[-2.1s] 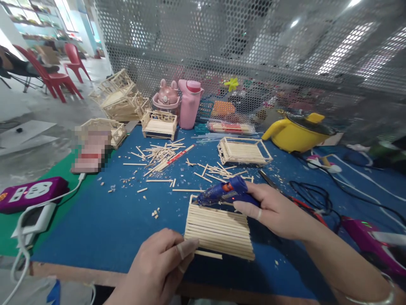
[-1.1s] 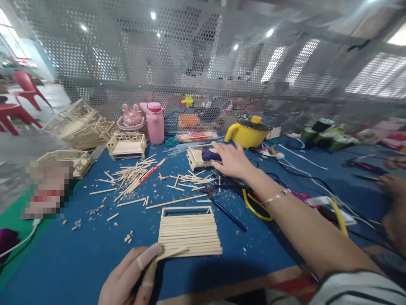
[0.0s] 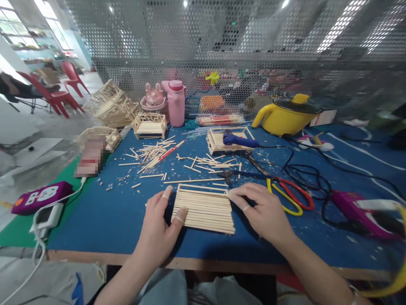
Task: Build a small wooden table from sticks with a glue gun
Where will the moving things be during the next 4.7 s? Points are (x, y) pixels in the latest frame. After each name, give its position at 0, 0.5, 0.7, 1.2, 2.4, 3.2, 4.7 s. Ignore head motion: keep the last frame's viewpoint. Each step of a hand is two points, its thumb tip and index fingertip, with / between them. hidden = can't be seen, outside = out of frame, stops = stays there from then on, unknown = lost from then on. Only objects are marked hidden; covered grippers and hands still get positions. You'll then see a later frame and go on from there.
left hand: (182, 208)/(173, 187) (180, 207)/(183, 187) (178, 209)/(184, 189) (179, 210)/(184, 190) (183, 209)/(179, 190) (189, 216)/(180, 190) (163, 207)/(164, 186)
right hand: (231, 194)/(229, 199) (229, 194)/(227, 199) (235, 198)/(226, 196) (234, 209)/(225, 195) (229, 215)/(228, 197) (230, 217)/(224, 193) (240, 215)/(230, 197)

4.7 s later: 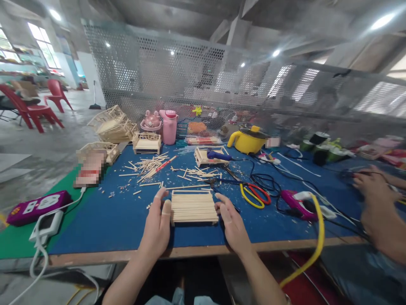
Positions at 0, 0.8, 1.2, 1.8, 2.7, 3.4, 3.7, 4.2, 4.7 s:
slatted wooden stick table: (193, 207) (194, 206) (195, 207) (192, 202) (200, 195) (200, 195) (200, 195) (194, 196) (192, 194)
long wooden stick: (188, 186) (188, 186) (188, 186) (186, 186) (222, 167) (205, 195) (208, 191) (197, 186) (192, 187)
left hand: (168, 201)/(165, 187) (179, 210)/(176, 192) (179, 209)/(173, 193) (180, 202)/(167, 189) (202, 183)/(197, 168) (181, 190)/(171, 168) (151, 184)/(148, 192) (181, 212)/(155, 188) (179, 212)/(154, 186)
right hand: (222, 203)/(215, 194) (213, 213)/(214, 192) (221, 209)/(225, 191) (199, 184)/(198, 186) (212, 172)/(213, 171) (223, 195)/(216, 199) (225, 193)/(222, 199) (215, 187)/(208, 188) (210, 187)/(206, 189)

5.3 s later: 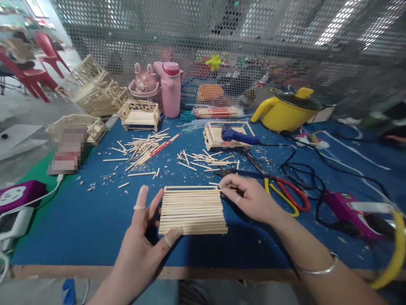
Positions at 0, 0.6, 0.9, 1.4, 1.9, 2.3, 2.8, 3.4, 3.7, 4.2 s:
slatted wooden stick table: (193, 210) (193, 210) (192, 212) (196, 213) (201, 220) (203, 223) (198, 228) (194, 222) (197, 233) (195, 251)
long wooden stick: (195, 188) (194, 189) (195, 187) (194, 188) (195, 189) (196, 188) (196, 193) (196, 191) (215, 214) (211, 235)
left hand: (172, 224)/(144, 186) (174, 225)/(149, 187) (174, 223)/(149, 186) (173, 222)/(154, 186) (175, 224)/(161, 190) (177, 221)/(162, 185) (176, 197)/(164, 179) (175, 184)/(168, 174) (149, 205)/(136, 175) (143, 249)/(118, 236)
right hand: (223, 189)/(222, 191) (223, 190)/(222, 195) (223, 189)/(219, 192) (224, 190)/(218, 192) (226, 192)/(220, 195) (226, 193)/(221, 197) (226, 199)/(221, 201) (227, 202)/(223, 203) (244, 220)/(241, 215) (248, 232)/(243, 216)

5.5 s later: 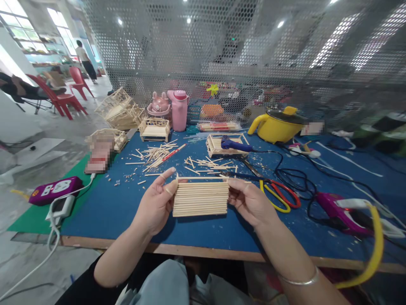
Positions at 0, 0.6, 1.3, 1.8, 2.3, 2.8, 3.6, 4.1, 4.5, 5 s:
slatted wooden stick table: (201, 197) (200, 205) (200, 205) (209, 208) stops
long wooden stick: (204, 178) (201, 186) (201, 186) (205, 179) (219, 187) (212, 179) (245, 198) (217, 169) (223, 178) (225, 189)
blue-handled cutting pliers: (232, 176) (232, 176) (232, 176) (232, 176) (232, 176) (233, 181) (272, 175) (315, 177) (242, 200) (236, 201)
left hand: (180, 179)/(174, 169) (180, 188)/(176, 180) (178, 188)/(172, 178) (173, 179)/(164, 168) (217, 192)/(214, 201) (204, 188)/(197, 202) (237, 200)/(227, 218) (217, 181)/(215, 198) (219, 188)/(211, 209) (222, 194)/(211, 217)
right hand: (224, 180)/(219, 180) (216, 185)/(217, 189) (223, 187)/(217, 188) (230, 179)/(225, 182) (228, 193)/(218, 191) (239, 188)/(242, 192) (292, 204)/(278, 200) (282, 229)/(259, 168) (257, 224)/(233, 183) (258, 226)/(228, 190)

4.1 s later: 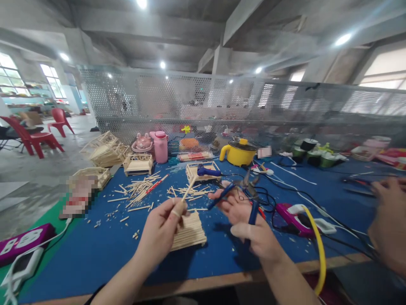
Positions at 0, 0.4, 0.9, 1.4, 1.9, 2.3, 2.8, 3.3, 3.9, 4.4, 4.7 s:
slatted wooden stick table: (187, 230) (187, 230) (187, 230) (187, 230) (187, 230) (187, 230) (177, 226) (178, 232) (178, 233) (175, 232) (174, 233)
long wooden stick: (187, 193) (191, 200) (194, 208) (192, 209) (195, 211) (188, 210) (200, 195) (197, 210) (176, 213) stops
blue-handled cutting pliers: (244, 191) (212, 218) (207, 220) (207, 221) (215, 197) (212, 201) stops
left hand: (186, 203)/(188, 218) (189, 209)/(185, 228) (191, 213)/(185, 235) (193, 211)/(188, 231) (187, 203)/(193, 214) (175, 216)/(185, 201) (162, 236)/(152, 209) (160, 246)/(151, 221) (154, 208)/(155, 205) (153, 207)/(155, 207) (161, 208)/(158, 207)
right hand: (233, 233)/(215, 189) (225, 238)/(203, 204) (225, 238)/(200, 210) (215, 234)/(199, 209) (224, 209)/(219, 192) (203, 199)/(200, 189) (206, 202)/(204, 207) (204, 219)/(203, 224) (195, 211)/(188, 213) (190, 211)/(185, 215) (190, 211)/(185, 216)

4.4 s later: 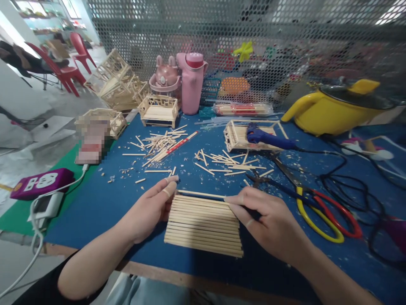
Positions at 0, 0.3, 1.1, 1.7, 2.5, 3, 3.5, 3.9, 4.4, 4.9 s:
slatted wooden stick table: (204, 223) (202, 223) (203, 224) (207, 223) (205, 222) (206, 224) (206, 224) (206, 224) (206, 224) (218, 260)
long wooden stick: (203, 194) (204, 195) (207, 197) (208, 196) (209, 198) hidden hidden hidden hidden (227, 244)
left hand: (176, 182)/(178, 177) (187, 188)/(182, 177) (185, 194)/(183, 179) (182, 193)/(182, 178) (181, 193)/(182, 179) (169, 188)/(164, 171) (200, 192)/(211, 203) (205, 190)/(217, 203) (207, 199)/(208, 202) (183, 248)/(210, 241)
right hand: (234, 203)/(223, 204) (233, 203)/(221, 204) (234, 204)/(234, 208) (240, 204)/(235, 206) (246, 209)/(240, 208) (255, 203)/(251, 191) (293, 176)/(285, 174) (284, 161)/(269, 143) (277, 195)/(268, 197) (223, 209)/(223, 208)

